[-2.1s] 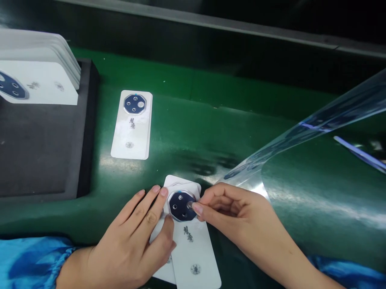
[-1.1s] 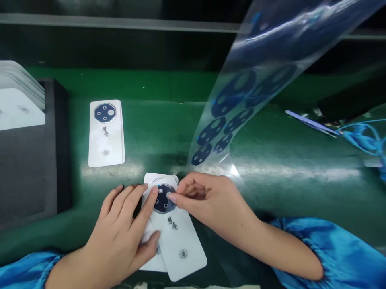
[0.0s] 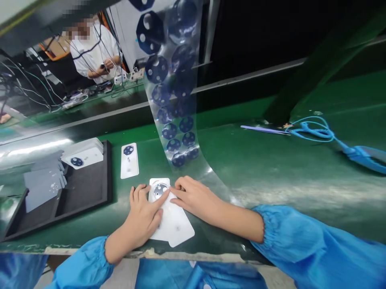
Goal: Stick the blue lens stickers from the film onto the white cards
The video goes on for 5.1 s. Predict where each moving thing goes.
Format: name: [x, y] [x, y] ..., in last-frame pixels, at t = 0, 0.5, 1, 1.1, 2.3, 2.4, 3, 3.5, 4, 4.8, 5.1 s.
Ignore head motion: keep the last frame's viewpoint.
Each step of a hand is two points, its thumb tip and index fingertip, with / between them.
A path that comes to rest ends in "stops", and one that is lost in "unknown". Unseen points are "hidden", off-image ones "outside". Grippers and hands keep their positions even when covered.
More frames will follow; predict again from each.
white card: [173, 215] [173, 211] [161, 209] [139, 192] [128, 161] stops
white card: [158, 218] [158, 218] [158, 218] [158, 218] [158, 218] [158, 218] [158, 218] [158, 218] [171, 212] [171, 207] [171, 207]
blue lens sticker: [160, 191] [161, 192] [158, 193] [141, 176] [127, 151] stops
blue lens sticker: hidden hidden hidden hidden hidden hidden [179, 171] [188, 176] [165, 184] [157, 186] [157, 187]
clear film strip of blue stickers: [175, 100] [175, 100] [167, 92] [169, 94] [180, 80] [178, 85] [173, 89] [171, 93] [174, 128] stops
left hand: [155, 208]/[168, 192] [175, 210]/[152, 192] [162, 209]/[145, 184] [145, 185]/[128, 167] [185, 182]/[179, 161] [183, 181]/[179, 161] [176, 181]/[178, 165] [175, 177]/[160, 150] [170, 222]/[168, 203] [164, 213]/[163, 202] [163, 211]/[162, 202]
right hand: [173, 199]/[173, 194] [186, 175]/[182, 161] [196, 155]/[200, 141] [197, 155]/[199, 141] [189, 173]/[183, 168] [189, 173]/[183, 169] [188, 181]/[182, 181] [198, 174]/[195, 175] [167, 182]/[172, 179] [159, 182]/[164, 185] [159, 183]/[164, 186]

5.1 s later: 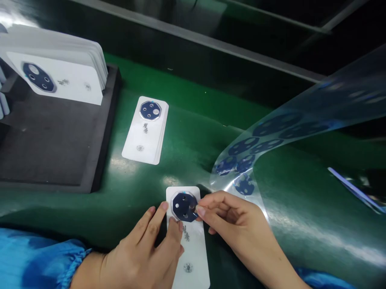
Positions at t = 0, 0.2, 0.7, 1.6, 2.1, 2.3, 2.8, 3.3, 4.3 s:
left hand: [180, 248]/[183, 231] [179, 249]/[185, 236] [179, 249]/[181, 230] [179, 250]/[183, 230] [174, 245]/[183, 225] [171, 243]/[183, 224] [172, 245]/[182, 227] [176, 243]/[181, 222] [176, 239]/[182, 215]

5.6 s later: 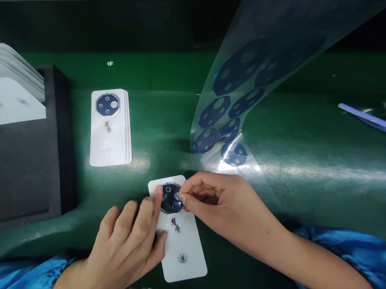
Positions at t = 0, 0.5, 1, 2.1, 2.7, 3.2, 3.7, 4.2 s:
white card: [178, 228] [178, 228] [177, 230] [177, 233] [177, 233] [190, 249] outside [107, 144]
blue lens sticker: [171, 198] [173, 199] [171, 199] [171, 199] [171, 208] [172, 213] [51, 239] [100, 117]
small stack of white cards: [112, 128] [112, 128] [112, 128] [112, 128] [112, 128] [112, 128] [112, 128] [112, 146]
left hand: [163, 228]/[161, 196] [169, 227]/[165, 188] [169, 229]/[163, 186] [166, 225]/[178, 192] [169, 234]/[175, 197] [194, 267]/[184, 258] outside [105, 158]/[93, 141]
right hand: [184, 197]/[180, 201] [182, 196]/[180, 201] [199, 199]/[193, 205] [182, 212]/[172, 186] [180, 216]/[175, 188] [181, 225]/[172, 197] [275, 122]/[269, 97] [253, 137]/[234, 133]

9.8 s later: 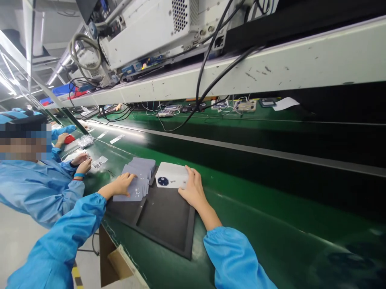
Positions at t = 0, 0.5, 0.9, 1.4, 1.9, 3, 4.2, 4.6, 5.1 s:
bunch of gray-backed cards: hidden hidden hidden hidden [140, 168] [182, 184] [194, 191] [191, 196] [191, 196]
left hand: [136, 185]/[136, 178] [124, 202]/[130, 202] [137, 187]/[139, 181] [137, 188]/[145, 166] [139, 189]/[139, 182] [141, 173]/[141, 167] [143, 180]/[146, 173] [134, 187]/[144, 174] [131, 190]/[142, 176]
right hand: [183, 188]/[186, 167] [179, 187]/[188, 167] [166, 188]/[171, 170] [155, 168]/[157, 158] [144, 171]/[145, 165] [174, 194]/[179, 184] [190, 197]/[188, 192] [189, 201]/[187, 197] [190, 201]/[188, 197]

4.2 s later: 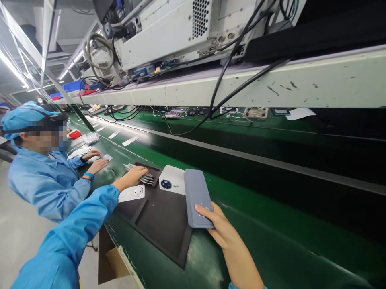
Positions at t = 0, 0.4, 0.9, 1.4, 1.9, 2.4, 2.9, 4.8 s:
bunch of gray-backed cards: [198, 198] [194, 203] [195, 203] [194, 203] [194, 203] [194, 202] [194, 203] outside
fanned stack of gray-backed cards: [142, 175] [141, 178] [141, 178] [144, 175] [149, 168] [149, 168] stops
left hand: [146, 181]/[149, 174] [137, 187]/[147, 175] [133, 190]/[145, 177] [145, 178]/[147, 171] [149, 168]/[149, 162] [148, 162]/[148, 157] [163, 288]/[167, 283] outside
right hand: [195, 205]/[192, 199] [193, 208]/[190, 203] [193, 208]/[191, 203] [193, 209]/[190, 204] [192, 210]/[188, 204] [194, 209]/[189, 203] [192, 211]/[189, 204] outside

